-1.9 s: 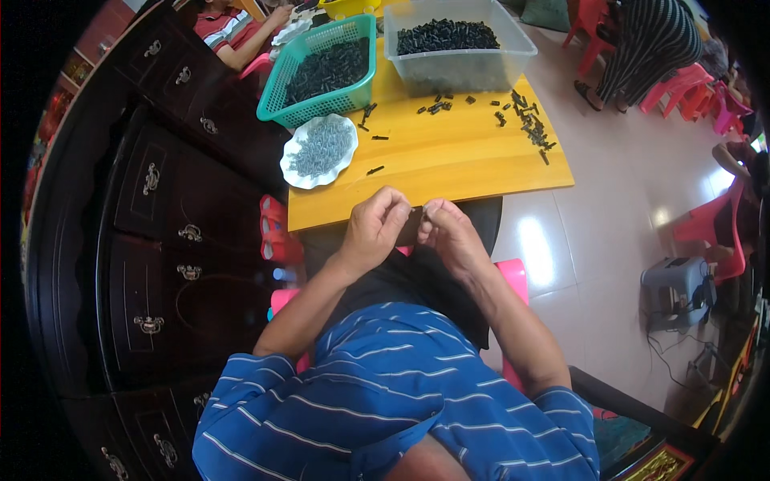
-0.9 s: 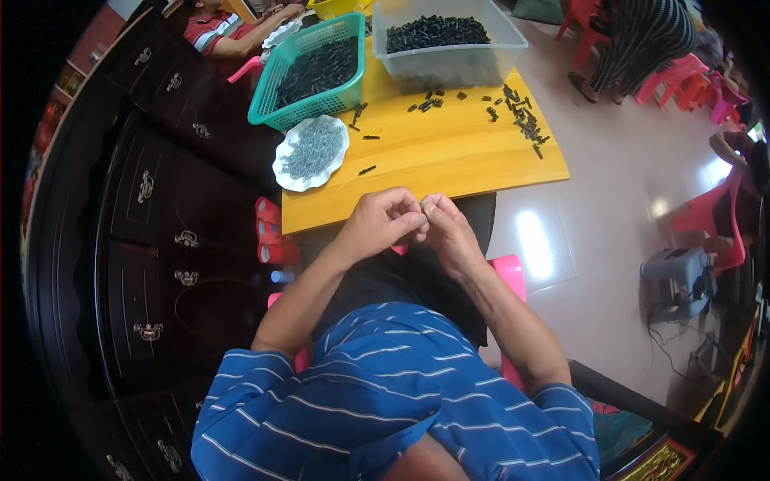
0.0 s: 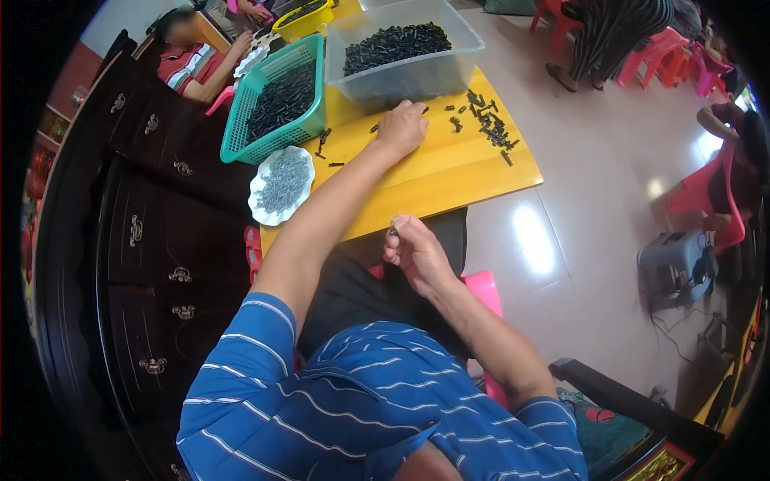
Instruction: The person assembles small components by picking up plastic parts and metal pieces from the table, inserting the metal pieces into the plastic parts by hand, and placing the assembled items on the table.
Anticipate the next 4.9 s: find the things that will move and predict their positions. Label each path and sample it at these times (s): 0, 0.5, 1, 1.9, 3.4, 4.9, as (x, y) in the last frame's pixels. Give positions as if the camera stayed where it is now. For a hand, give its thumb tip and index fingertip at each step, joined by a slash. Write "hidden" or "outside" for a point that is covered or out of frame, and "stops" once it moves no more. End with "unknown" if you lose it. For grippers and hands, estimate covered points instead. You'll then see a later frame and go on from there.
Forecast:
black plastic tube part: (393, 231) (397, 226) (403, 224) (392, 228) (397, 231) (379, 237)
small black insert piece: hidden hidden (375, 229) (383, 228) (394, 231) (376, 236)
left hand: (426, 119)/(422, 107) (419, 139)/(413, 137) (372, 210)/(375, 210) (378, 222)/(379, 212) (387, 233)/(387, 221) (377, 243)/(377, 223)
right hand: (399, 218)/(396, 222) (403, 215)/(399, 218) (409, 211)/(404, 215) (402, 216)/(400, 220) (405, 218)/(405, 221) (390, 231)/(377, 234)

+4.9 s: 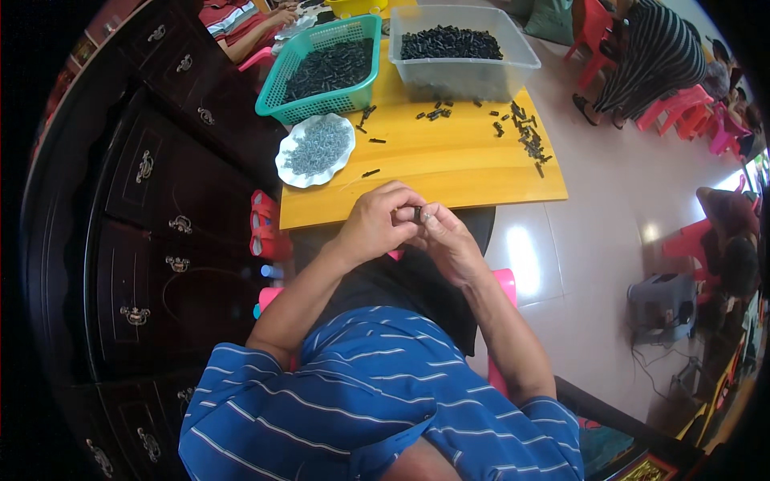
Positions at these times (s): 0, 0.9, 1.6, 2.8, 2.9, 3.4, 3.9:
black plastic tube part: hidden hidden hidden hidden (449, 164) (423, 214) (416, 216)
left hand: (414, 222)/(418, 202) (416, 216)/(420, 202) (329, 72)/(334, 61) (475, 142)/(475, 140) (445, 159)/(448, 161) (417, 214)/(417, 207) (406, 210)/(415, 203)
right hand: (434, 211)/(417, 213) (436, 206)/(419, 207) (425, 219)/(414, 230) (426, 210)/(417, 219) (430, 207)/(421, 215) (438, 205)/(428, 215) (426, 212)/(419, 221)

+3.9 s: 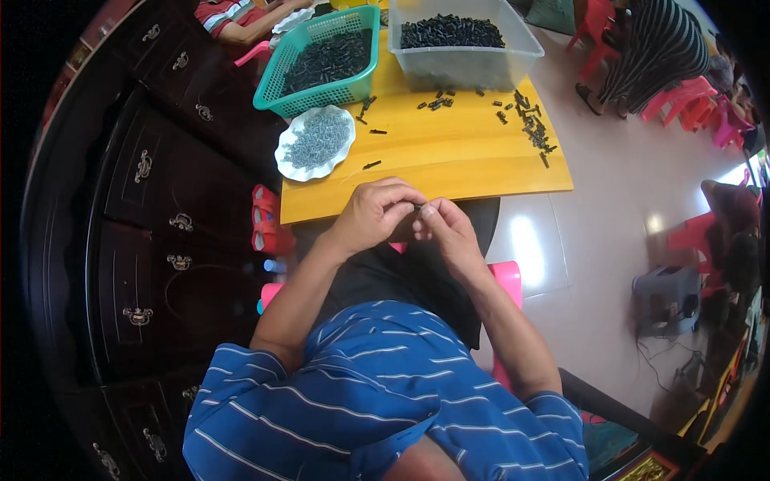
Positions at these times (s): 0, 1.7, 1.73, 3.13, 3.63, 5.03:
black plastic tube part: (419, 208) (443, 195) (443, 194) (423, 207) (421, 210) hidden
short black plastic piece: (503, 120) hidden hidden (418, 202) (419, 208) hidden
left hand: (408, 202)/(417, 195) (498, 123)/(499, 120) (497, 124)/(498, 121) (412, 197)/(416, 192) (412, 203)/(418, 201) (429, 208)/(429, 191)
right hand: (429, 204)/(421, 213) (442, 197)/(443, 190) (442, 197)/(443, 190) (427, 208)/(424, 201) (429, 210)/(421, 205) (444, 198)/(422, 199)

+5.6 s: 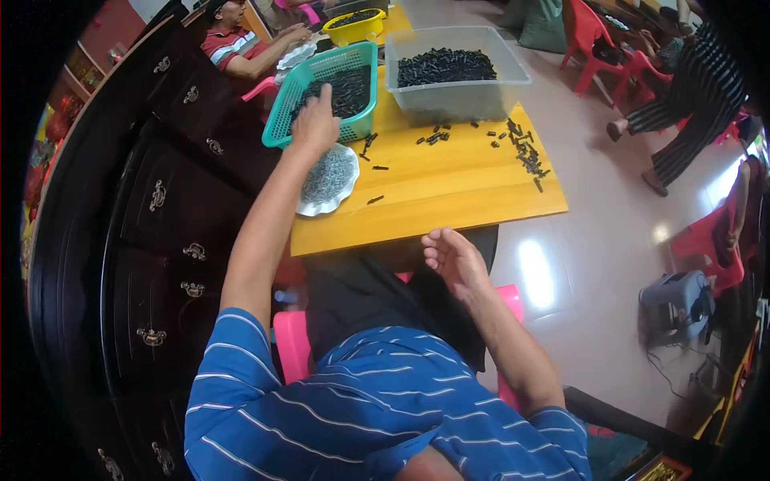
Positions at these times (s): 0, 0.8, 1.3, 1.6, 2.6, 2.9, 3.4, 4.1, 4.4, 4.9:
black plastic tube part: (494, 144) (477, 167) (467, 182) (445, 220) (435, 232) (442, 226) (453, 226) stops
left hand: (331, 114)/(327, 88) (493, 144)/(493, 141) (462, 175)/(466, 181) (441, 216)/(443, 212) (430, 228)/(433, 225) (429, 227)/(433, 228) (438, 201)/(438, 204) (527, 151)/(525, 149) (518, 141)/(519, 141) (475, 131)/(477, 127)
right hand: (447, 226)/(433, 233) (442, 225)/(428, 231) (456, 221)/(441, 225) (460, 218)/(446, 221) (445, 225)/(438, 231) (449, 221)/(443, 223) (460, 220)/(451, 224) (455, 221)/(448, 226) (452, 221)/(444, 225) (449, 221)/(440, 227)

